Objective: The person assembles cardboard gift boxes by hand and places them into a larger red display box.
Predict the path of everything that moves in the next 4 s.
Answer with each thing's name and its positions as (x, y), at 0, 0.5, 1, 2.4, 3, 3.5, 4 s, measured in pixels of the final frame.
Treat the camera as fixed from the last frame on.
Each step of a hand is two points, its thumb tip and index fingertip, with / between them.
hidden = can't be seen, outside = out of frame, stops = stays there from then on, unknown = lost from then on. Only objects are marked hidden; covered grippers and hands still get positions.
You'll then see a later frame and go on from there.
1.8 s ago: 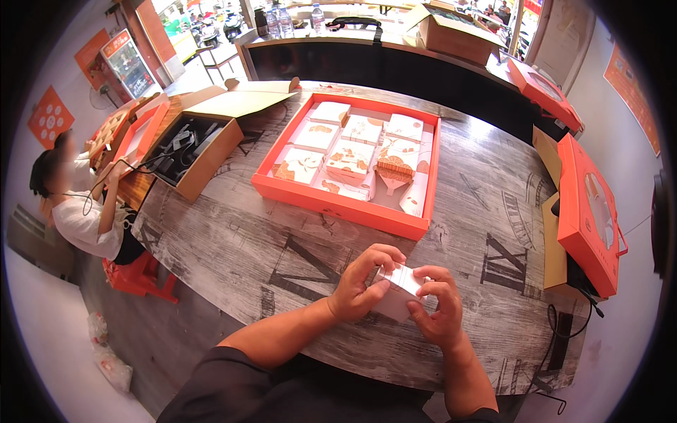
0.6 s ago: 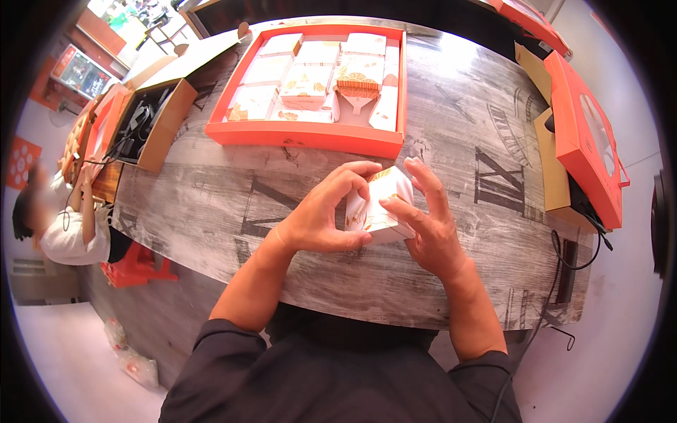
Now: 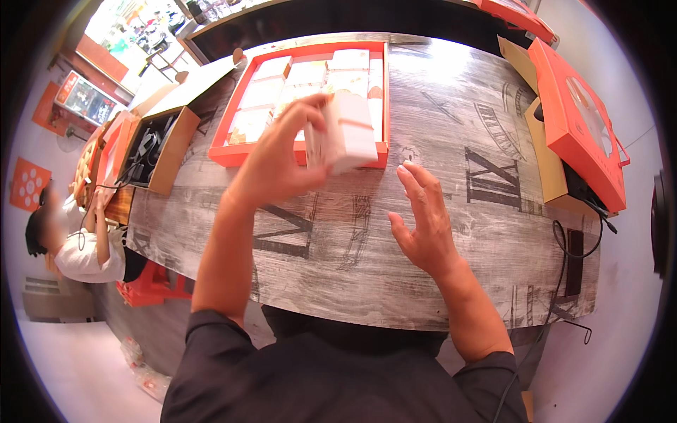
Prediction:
small white patterned gift box: (342, 132) (346, 114) (347, 121) stops
red windowed box sleeve with ribbon handles: (580, 122) (580, 122) (580, 122) (580, 122) (585, 126) (516, 66) (227, 124)
left hand: (328, 167)/(324, 132) (330, 124)/(339, 100) (330, 132)/(345, 106) (449, 126)/(427, 90) (572, 124)/(560, 129) (401, 12)/(416, 24) (162, 219)/(176, 203)

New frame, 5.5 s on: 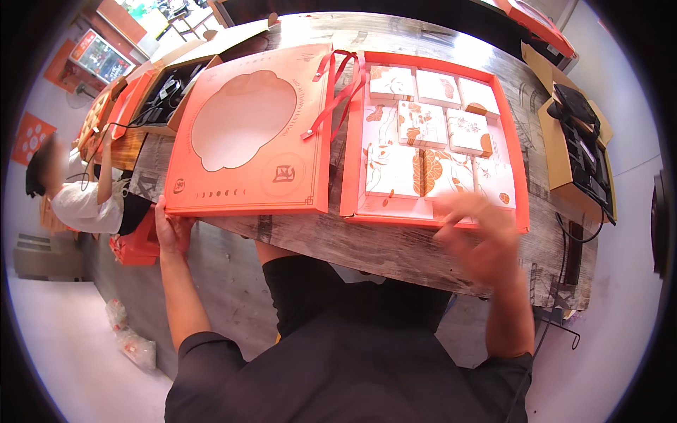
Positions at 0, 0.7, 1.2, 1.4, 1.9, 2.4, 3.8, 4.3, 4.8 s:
small white patterned gift box: (390, 171) (390, 171) (376, 197) (384, 181) (392, 133) (356, 198) stops
red display tray with gift boxes: (432, 140) (433, 145) (429, 177) (437, 173) (453, 149) (418, 178) (419, 185) (422, 188) (429, 182)
red windowed box sleeve with ribbon handles: (252, 129) (250, 131) (251, 128) (248, 132) (257, 134) (264, 137) (267, 150) (275, 149) (284, 159)
left hand: (161, 197)/(178, 186) (281, 121)/(273, 93) (320, 90)/(317, 92) (296, 91)/(305, 100) (307, 89)/(323, 94) (313, 97)/(334, 100) (175, 208)/(177, 176) unknown
right hand: (444, 230)/(446, 195) (516, 191)/(506, 179) (516, 227)/(506, 211) (529, 230)/(516, 215) (525, 225)/(530, 199) (505, 236)/(505, 202) (386, 83)/(386, 67) (376, 89)/(382, 69) (495, 107)/(501, 89)

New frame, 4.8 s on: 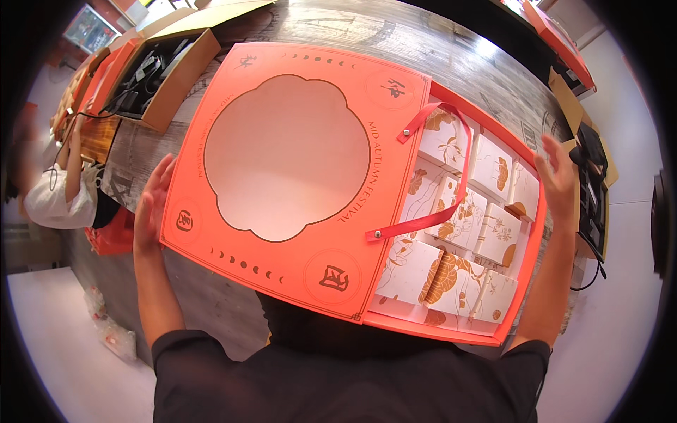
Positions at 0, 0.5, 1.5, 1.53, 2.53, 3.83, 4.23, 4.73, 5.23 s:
small white patterned gift box: (406, 271) (411, 269) (377, 247) (370, 245) hidden hidden hidden hidden hidden
red display tray with gift boxes: (450, 214) (459, 218) (449, 223) (447, 223) (378, 177) (413, 157) (473, 215) (417, 176) (450, 132)
red windowed box sleeve with ribbon handles: (291, 169) (306, 173) (342, 181) (347, 183) (395, 195) (446, 186) (456, 191) (437, 199) (470, 146)
right hand: (536, 155)/(542, 134) (571, 196)/(550, 175) (557, 238)/(531, 200) (555, 236)/(529, 199) (499, 229)/(489, 204) (600, 88)/(585, 69) unknown

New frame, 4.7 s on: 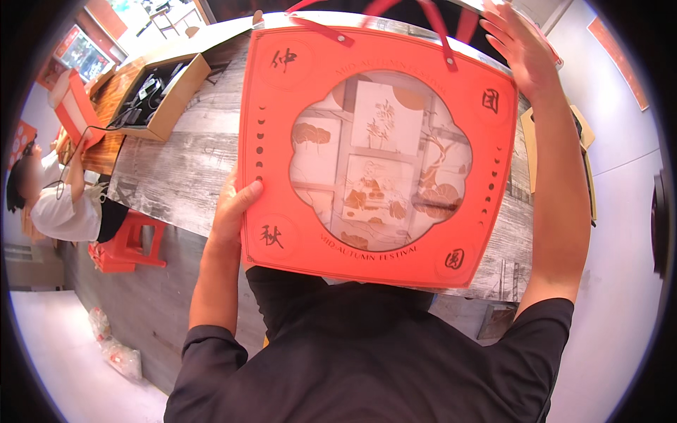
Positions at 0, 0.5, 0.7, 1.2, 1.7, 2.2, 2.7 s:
red display tray with gift boxes: (379, 159) (394, 109) (388, 108) (388, 96) (385, 99) (370, 164) (369, 171)
red windowed box sleeve with ribbon handles: (379, 157) (392, 103) (388, 101) (388, 92) (385, 94) (368, 168) (367, 175)
left hand: (260, 181)/(267, 151) (256, 140)/(258, 98) (245, 116)/(257, 82) (280, 123)/(279, 104) (282, 137)/(281, 117) (261, 182)/(253, 150) (257, 186)/(247, 151)
right hand: (506, 8)/(497, 11) (514, 160)/(507, 129) (501, 159)/(504, 129) (470, 166)/(477, 141) (455, 183)/(459, 162) (456, 246)/(466, 213) (460, 240)/(474, 209)

